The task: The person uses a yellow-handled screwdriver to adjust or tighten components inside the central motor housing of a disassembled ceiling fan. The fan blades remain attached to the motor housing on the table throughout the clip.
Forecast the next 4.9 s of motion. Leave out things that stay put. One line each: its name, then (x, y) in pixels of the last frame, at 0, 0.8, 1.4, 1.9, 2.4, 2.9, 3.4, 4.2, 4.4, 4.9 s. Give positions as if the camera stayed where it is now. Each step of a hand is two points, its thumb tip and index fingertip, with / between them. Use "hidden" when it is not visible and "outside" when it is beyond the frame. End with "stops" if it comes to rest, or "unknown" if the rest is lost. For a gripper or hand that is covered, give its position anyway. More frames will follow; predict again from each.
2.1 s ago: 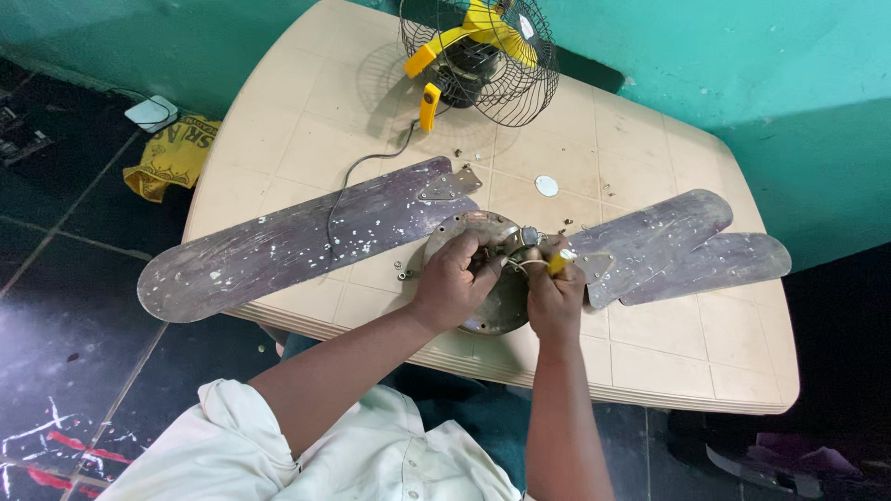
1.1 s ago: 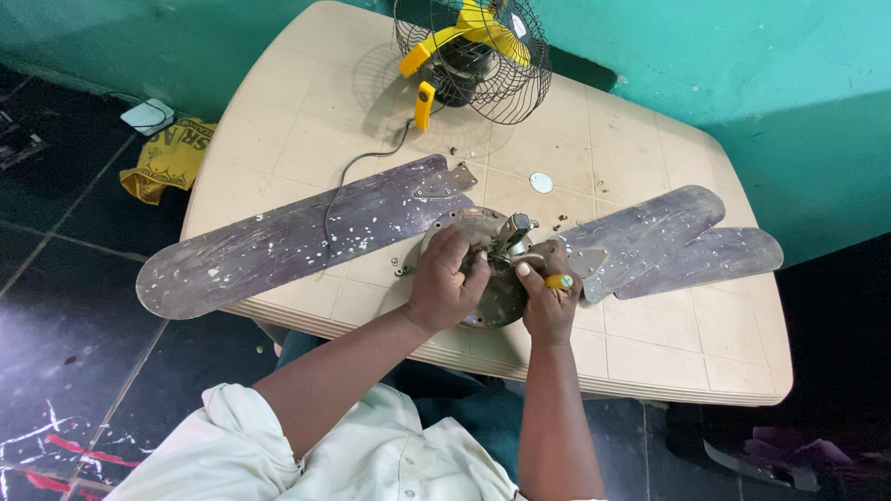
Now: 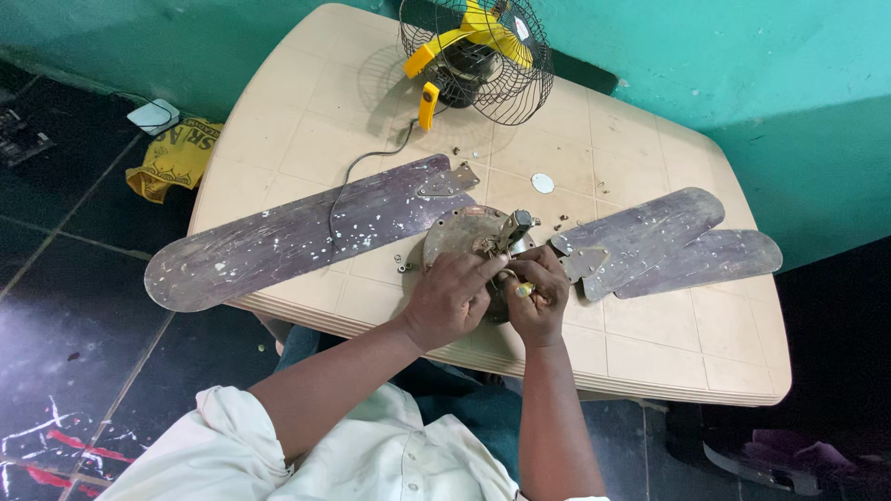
yellow-handled screwdriver: (523, 289) (566, 312) (554, 311) (550, 309) (553, 307) (563, 290) (564, 287) (563, 299) stops
left hand: (480, 289)/(502, 257) (487, 300)/(501, 267) (485, 300)/(496, 268) (485, 301)/(496, 267) (484, 301)/(497, 268) (475, 287)/(484, 259) (487, 263)/(477, 255) (455, 264)/(446, 217) (465, 257)/(463, 246) (425, 248)/(418, 206)
right hand: (509, 280)/(508, 265) (547, 275)/(535, 276) (529, 278)/(516, 275) (530, 273)/(516, 273) (536, 269)/(514, 271) (554, 259)/(522, 265) (555, 258)/(528, 263) (556, 266)/(529, 268) (548, 267)/(523, 269) (561, 274)/(535, 268)

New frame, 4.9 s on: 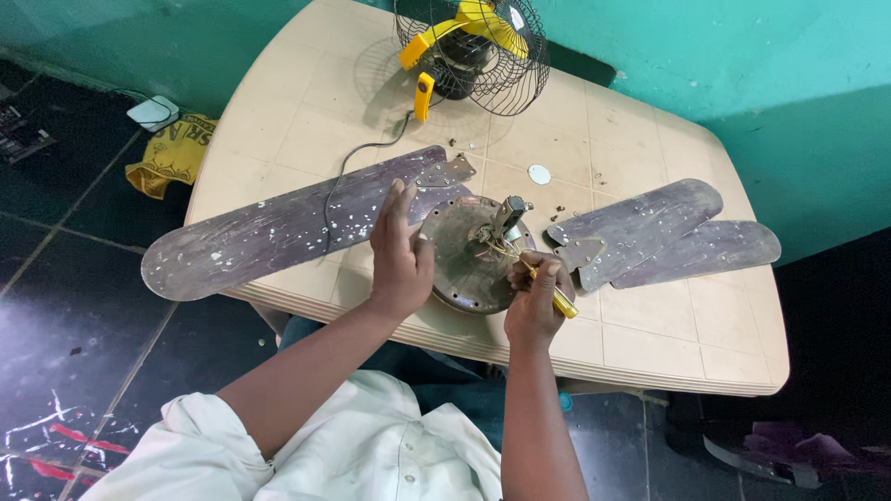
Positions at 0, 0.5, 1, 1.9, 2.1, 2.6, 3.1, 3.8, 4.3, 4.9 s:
yellow-handled screwdriver: (558, 298) (558, 298) (559, 298) (560, 297) (559, 299) (558, 294) (544, 280) stops
left hand: (419, 240)/(412, 198) (393, 252)/(397, 217) (390, 255)/(404, 235) (399, 253)/(404, 243) (392, 259)/(397, 258) (403, 240)/(397, 238) (481, 238)/(479, 237) (486, 230)/(486, 236) (479, 246)/(484, 224) (486, 241)/(487, 223)
right hand: (555, 266)/(529, 260) (556, 265)/(530, 260) (555, 264)/(531, 260) (556, 264)/(530, 260) (556, 266)/(530, 261) (558, 262)/(555, 244) (535, 243)/(527, 242) (528, 246)/(521, 243) stops

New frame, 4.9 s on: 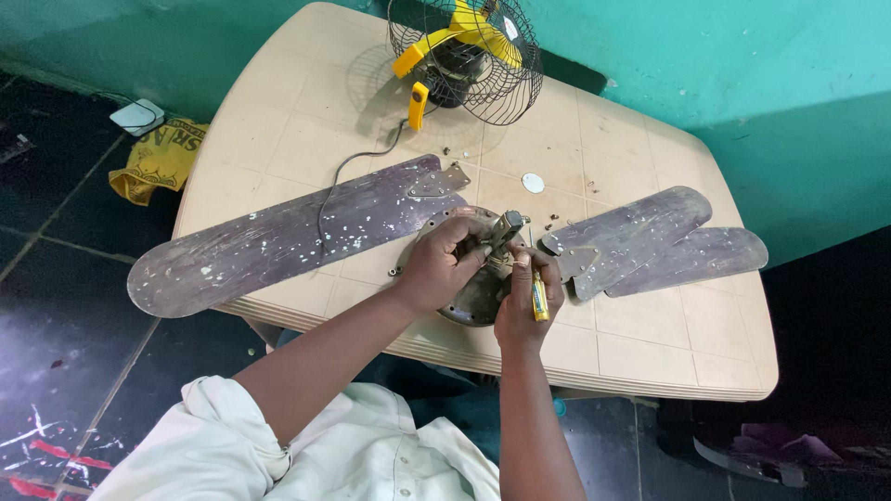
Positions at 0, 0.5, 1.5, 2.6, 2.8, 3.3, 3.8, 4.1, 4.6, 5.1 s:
left hand: (487, 250)/(488, 232) (483, 251)/(490, 229) (397, 270)/(395, 263) (478, 251)/(486, 234) (478, 248)/(488, 232) (480, 244)/(486, 230) (480, 250)/(486, 233) stops

